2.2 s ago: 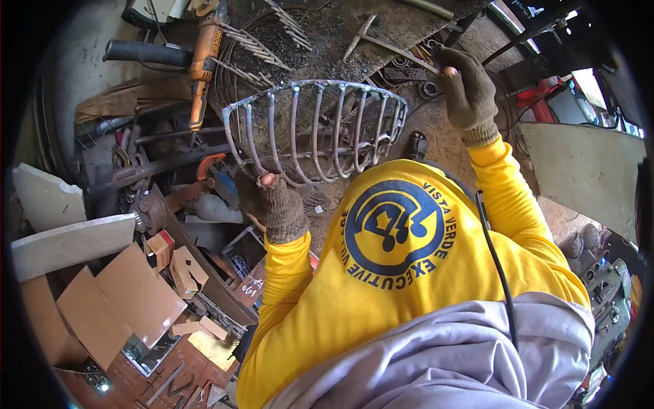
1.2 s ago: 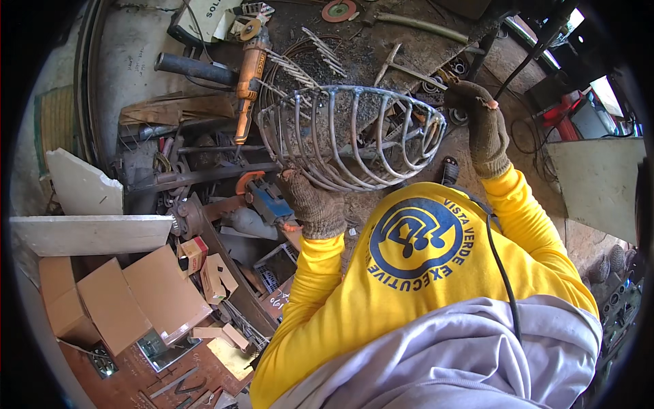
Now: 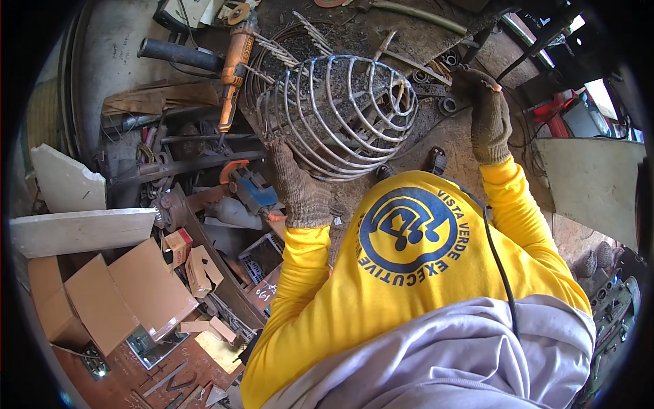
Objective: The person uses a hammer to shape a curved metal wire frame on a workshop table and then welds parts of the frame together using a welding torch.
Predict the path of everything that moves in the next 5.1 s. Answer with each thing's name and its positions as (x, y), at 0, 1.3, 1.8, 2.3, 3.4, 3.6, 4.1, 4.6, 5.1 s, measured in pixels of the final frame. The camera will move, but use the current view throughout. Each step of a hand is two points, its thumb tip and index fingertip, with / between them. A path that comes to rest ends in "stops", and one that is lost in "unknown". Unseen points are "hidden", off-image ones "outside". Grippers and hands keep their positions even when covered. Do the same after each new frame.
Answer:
curved metal wire cage frame: (340, 116) (338, 125) (338, 120) (332, 118) (330, 121) (332, 125) (340, 130) (346, 149) (325, 181)
small sledgehammer with yellowish handle: (411, 12) (411, 12) (411, 12) (411, 12) (411, 12) (411, 12) (411, 12) (399, 8) (397, 5)
left hand: (273, 143)/(281, 126) (263, 149)/(285, 122) (264, 145)/(286, 119) (269, 143)/(272, 129) (292, 141)/(287, 139) (292, 140)/(291, 138) (312, 146)/(308, 152) (317, 170)/(308, 172) (296, 210)/(296, 208)
right hand: (494, 84)/(464, 71) (476, 67)/(452, 63) (472, 66)/(451, 63) (464, 66)/(447, 63) (455, 62)/(449, 55) (448, 73)/(443, 69) (453, 74)/(450, 68) (418, 29)/outside (423, 30)/(430, 25)

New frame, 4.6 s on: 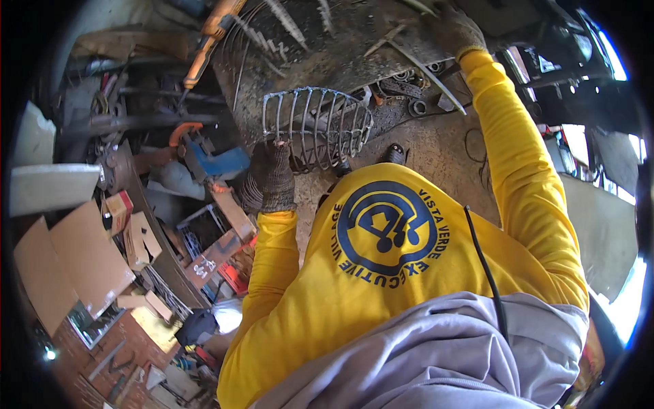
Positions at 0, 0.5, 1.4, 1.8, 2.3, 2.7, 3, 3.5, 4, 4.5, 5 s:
curved metal wire cage frame: (317, 128) (284, 156) (350, 99) (518, 80) (533, 41) (535, 41) (527, 44) (525, 45) (533, 46) stops
small sledgehammer with yellowish handle: (421, 6) (418, 2) (542, 151) (590, 158) (595, 148) (601, 131) (599, 117) hidden hidden hidden hidden
left hand: (282, 144)/(270, 144) (248, 183)/(247, 181) (264, 83)/(273, 63) (484, 11)/(474, 6) (510, 2)/outside (499, 3)/outside (489, 15)/(495, 5) (487, 15)/(491, 8) (497, 17)/(501, 11) (500, 17)/(506, 11) (494, 19)/(500, 12)
right hand: (430, 31)/(435, 1) (433, 33)/(441, 31) (513, 147)/(517, 144) (570, 150)/(569, 147) (577, 148)/(576, 143) (583, 132)/(580, 129) (583, 121)/(577, 120) (602, 98)/(608, 84) unknown

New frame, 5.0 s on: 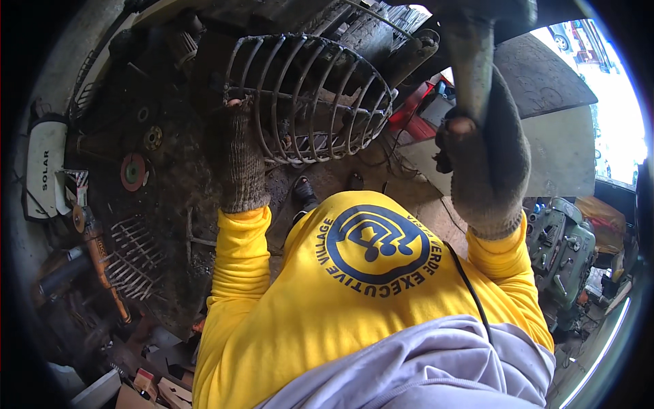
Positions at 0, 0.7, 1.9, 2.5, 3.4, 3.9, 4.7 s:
curved metal wire cage frame: (309, 98) (304, 98) (313, 101) (325, 124) (403, 168) (390, 162) (471, 181)
small sledgehammer with yellowish handle: (474, 63) (391, 80) (486, 94) (483, 137) (488, 175) (484, 186) (474, 182)
left hand: (244, 116)/(243, 103) (238, 114)/(238, 98) (246, 117)/(245, 103) (257, 150)/(252, 129) (374, 145)/(351, 134) (339, 134)/(339, 136) (467, 225)/(438, 198)
right hand: (460, 116)/(468, 63) (410, 122)/(411, 77) (464, 135)/(469, 97) (466, 163)/(467, 138) (481, 189)/(475, 167) (479, 198)/(471, 179) (475, 191)/(460, 183)

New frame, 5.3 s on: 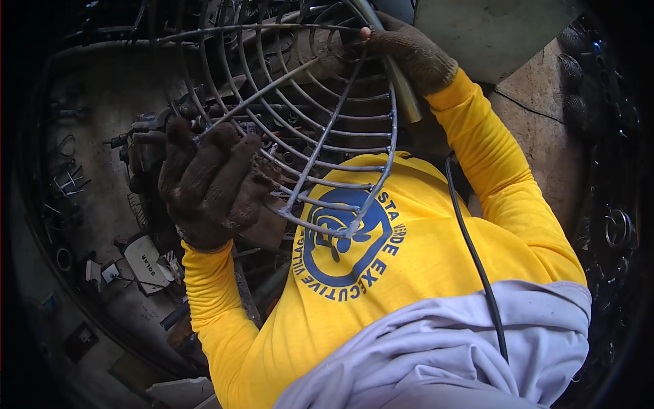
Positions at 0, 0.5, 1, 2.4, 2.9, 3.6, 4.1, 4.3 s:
curved metal wire cage frame: (291, 102) (263, 101) (202, 135) (148, 188) (154, 171) (154, 175) (171, 221) (207, 224)
small sledgehammer with yellowish handle: (380, 41) (375, 22) outside (297, 91) (272, 115) (261, 114) (157, 135) (125, 154)
left hand: (257, 172)/(246, 144) (193, 157)/(193, 120) (175, 172)/(165, 160) (136, 218)/(129, 214) (127, 207)/(122, 197) (136, 207)/(126, 201) (189, 238)/(183, 227) (219, 260)/(217, 237)
right hand: (353, 32)/(351, 27) (351, 38)/outside (360, 23)/(353, 7) (303, 128)/(306, 101) (291, 141)/(275, 114) (276, 145)/(260, 114) (179, 173)/(170, 139) (141, 182)/(141, 156)

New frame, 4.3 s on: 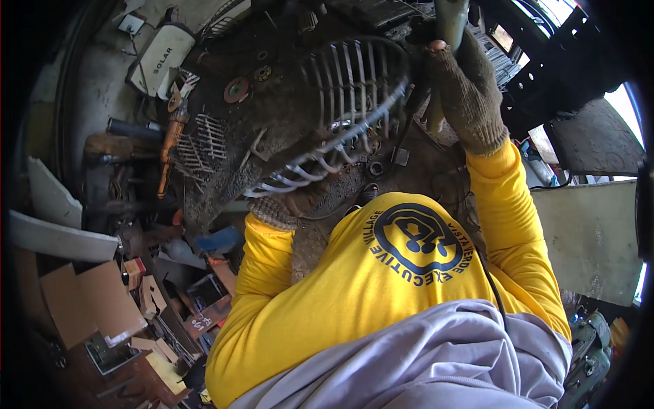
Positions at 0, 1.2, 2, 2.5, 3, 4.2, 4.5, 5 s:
curved metal wire cage frame: (337, 115) (342, 159) (341, 155) (343, 154) (327, 150) (233, 189) (218, 192) (222, 190)
small sledgehammer with yellowish handle: (450, 26) (441, 116) (438, 110) (441, 113) (435, 111) (316, 127) (308, 116) (274, 145)
left hand: (293, 145)/(326, 131) (297, 194)/(294, 182) (298, 194)/(286, 177) (298, 188)/(297, 171) (274, 172)/(263, 166) (181, 199)/(183, 188) (177, 191)/(181, 179) (183, 174)/(193, 167)
right hand: (427, 45)/(428, 33) (428, 117)/(413, 119) (428, 113)/(412, 119) (430, 116)/(416, 122) (422, 122)/(416, 120) (336, 133)/(339, 116) (335, 117)/(331, 102) (269, 129)/(256, 147)

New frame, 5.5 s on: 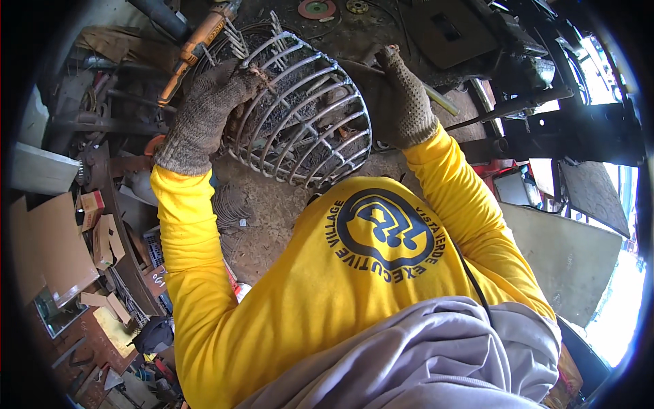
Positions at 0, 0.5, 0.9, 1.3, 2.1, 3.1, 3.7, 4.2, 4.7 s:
curved metal wire cage frame: (298, 112) (301, 105) (299, 104) (296, 105) (305, 111) (311, 122) (324, 98) (336, 90) (335, 95)
left hand: (250, 75)/(260, 69) (259, 72)/(265, 70) (260, 69)/(269, 65) (256, 66)/(262, 67) (271, 39)/(286, 33) (287, 51)/(304, 48) (300, 31)/(300, 20) (302, 26)/(301, 15) (302, 29)/(299, 23)
right hand: (391, 46)/(322, 68) (338, 99)/(342, 60) (347, 150)/(347, 82) (350, 166)/(345, 102) (376, 148)/(338, 150) (395, 146)/(349, 143) (386, 181)/(353, 150) (383, 195)/(350, 157) (389, 192)/(355, 155)

